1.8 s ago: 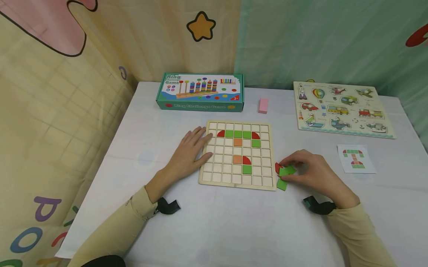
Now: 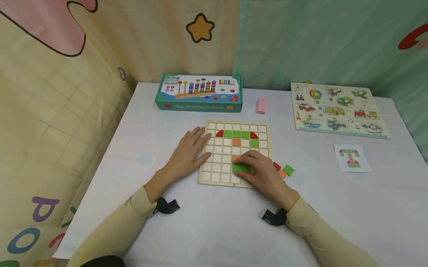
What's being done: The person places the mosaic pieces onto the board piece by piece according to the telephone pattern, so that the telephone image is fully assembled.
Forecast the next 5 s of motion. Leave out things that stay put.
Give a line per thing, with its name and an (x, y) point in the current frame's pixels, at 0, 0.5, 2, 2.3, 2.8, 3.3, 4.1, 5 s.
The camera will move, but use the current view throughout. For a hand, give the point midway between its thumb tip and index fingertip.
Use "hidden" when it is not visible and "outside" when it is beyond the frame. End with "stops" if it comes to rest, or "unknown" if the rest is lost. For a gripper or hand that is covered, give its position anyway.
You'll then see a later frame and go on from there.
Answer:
green square tile: (288, 170) (288, 170) (288, 169) (291, 170) (279, 160) (230, 161) (226, 166) (226, 167)
right hand: (233, 171) (242, 160) (287, 172) (289, 173) (277, 161) (229, 160) (220, 168) (275, 163)

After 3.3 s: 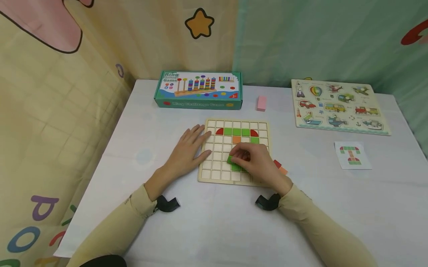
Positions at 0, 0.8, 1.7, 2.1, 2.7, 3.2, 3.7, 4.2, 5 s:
red quarter-circle tile: (278, 164) (278, 164) (278, 164) (277, 163) (266, 157) (228, 154) stops
right hand: (230, 159) (221, 167) (275, 162) (275, 165) (263, 156) (226, 153) (223, 159) (224, 158) (277, 176)

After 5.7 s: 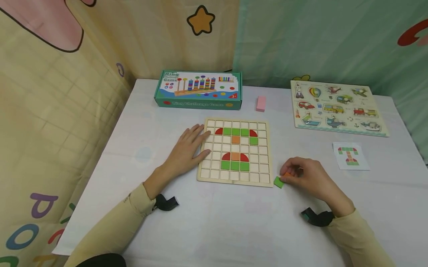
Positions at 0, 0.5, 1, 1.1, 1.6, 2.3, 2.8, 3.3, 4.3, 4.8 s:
orange square tile: (285, 176) (269, 157) (240, 144) (238, 146) (235, 148) stops
green square tile: (278, 182) (278, 182) (278, 182) (278, 182) hidden hidden hidden hidden (279, 180) (275, 171)
right hand: (282, 178) (268, 156) (238, 143) (236, 144) (232, 146) (234, 145) (236, 145) (241, 154) (275, 182) (270, 172)

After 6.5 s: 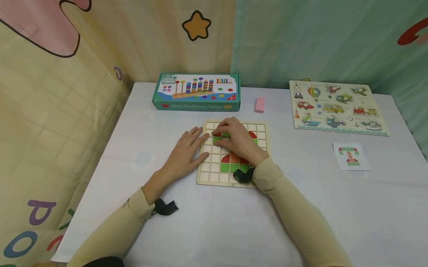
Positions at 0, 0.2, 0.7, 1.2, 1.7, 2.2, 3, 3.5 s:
right hand: (211, 139) (212, 139) (213, 139) (220, 136) (235, 136) (240, 146) (231, 184) (230, 186)

